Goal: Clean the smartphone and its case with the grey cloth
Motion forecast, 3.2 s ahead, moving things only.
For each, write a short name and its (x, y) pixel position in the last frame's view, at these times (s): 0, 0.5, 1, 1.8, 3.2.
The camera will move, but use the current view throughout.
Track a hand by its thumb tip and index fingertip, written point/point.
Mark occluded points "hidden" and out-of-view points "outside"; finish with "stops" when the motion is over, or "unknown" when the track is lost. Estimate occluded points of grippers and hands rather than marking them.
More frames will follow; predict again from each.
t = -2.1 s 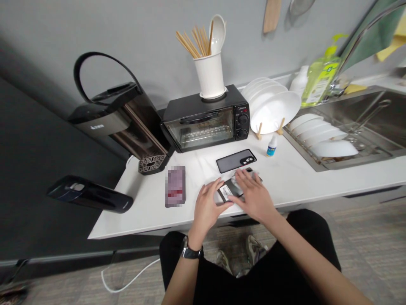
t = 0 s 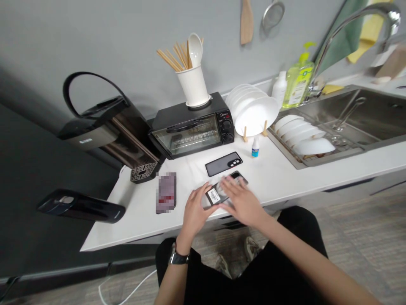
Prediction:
dark grey smartphone: (223, 190) (225, 189) (231, 184) (226, 188) hidden
grey cloth: (227, 185) (235, 180) (208, 196) (224, 185) (211, 195)
left hand: (218, 204)/(211, 183) (219, 204)/(213, 187) (215, 203)/(219, 197) (216, 200)/(217, 194) unknown
right hand: (222, 201)/(223, 181) (243, 183)/(233, 175) (218, 206)/(203, 194) (217, 201)/(219, 177) (213, 214)/(211, 187)

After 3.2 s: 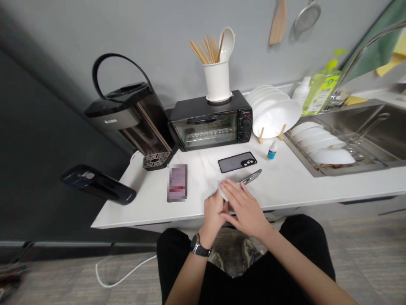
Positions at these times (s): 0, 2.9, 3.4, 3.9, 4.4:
grey cloth: (224, 190) (226, 197) (239, 181) (247, 173) (241, 179)
right hand: (224, 208)/(225, 181) (229, 213)/(224, 191) (241, 197)/(237, 177) (246, 191)/(241, 172) (246, 187)/(240, 175)

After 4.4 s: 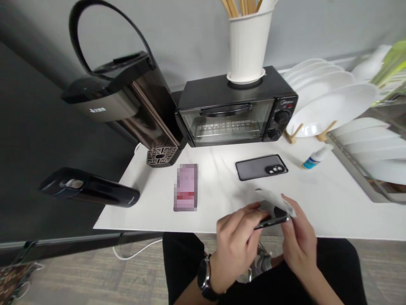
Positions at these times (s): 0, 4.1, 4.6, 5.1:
dark grey smartphone: (271, 218) hidden (273, 195) (266, 199)
grey cloth: (277, 203) (259, 206) (270, 196) (250, 210)
right hand: (283, 215)/(275, 197) (277, 211)/(262, 193) (281, 208)/(265, 187) (257, 208)/(251, 208)

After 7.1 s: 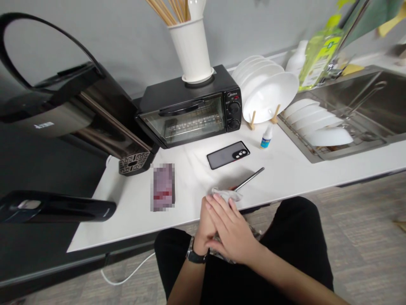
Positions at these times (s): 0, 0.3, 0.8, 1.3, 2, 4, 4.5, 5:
dark grey smartphone: (242, 185) (241, 187) (240, 184) (237, 186) (241, 182) (233, 184) (233, 183) (237, 181)
grey cloth: (225, 196) (263, 169) (261, 166) (251, 169) (228, 187) (210, 187) (210, 186) (222, 184)
left hand: (232, 198)/(232, 205) (234, 196)/(237, 189) (233, 195)/(237, 189) (230, 197)/(235, 193) (225, 198)/(229, 204) (224, 201)/(231, 200) (229, 199)/(231, 192) (226, 198)/(233, 197)
right hand: (206, 235)/(206, 203) (238, 193)/(241, 172) (236, 194)/(239, 170) (230, 198)/(230, 174) (226, 213)/(211, 197) (198, 237)/(196, 203) (203, 237)/(201, 201) (217, 225)/(213, 195)

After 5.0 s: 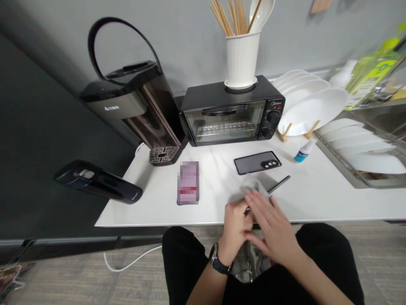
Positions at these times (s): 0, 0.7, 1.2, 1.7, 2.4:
dark grey smartphone: (270, 191) (272, 191) (273, 192) (268, 190) (266, 204)
grey cloth: (255, 191) (260, 190) (251, 192) (254, 188) (273, 195)
right hand: (245, 233)/(247, 201) (254, 225)/(249, 194) (244, 235)/(241, 204) (245, 226)/(239, 202) (280, 193)/(269, 181)

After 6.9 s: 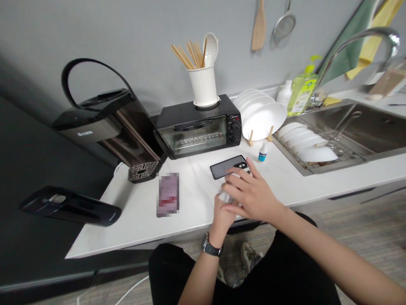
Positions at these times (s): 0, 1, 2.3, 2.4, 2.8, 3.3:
grey cloth: (226, 192) (222, 195) (220, 193) (224, 195) (225, 184) (231, 192)
right hand: (223, 202)/(228, 187) (225, 191)/(225, 186) (226, 188)/(223, 188) (225, 187)/(222, 187) (227, 183)/(227, 183) (227, 184)/(229, 185)

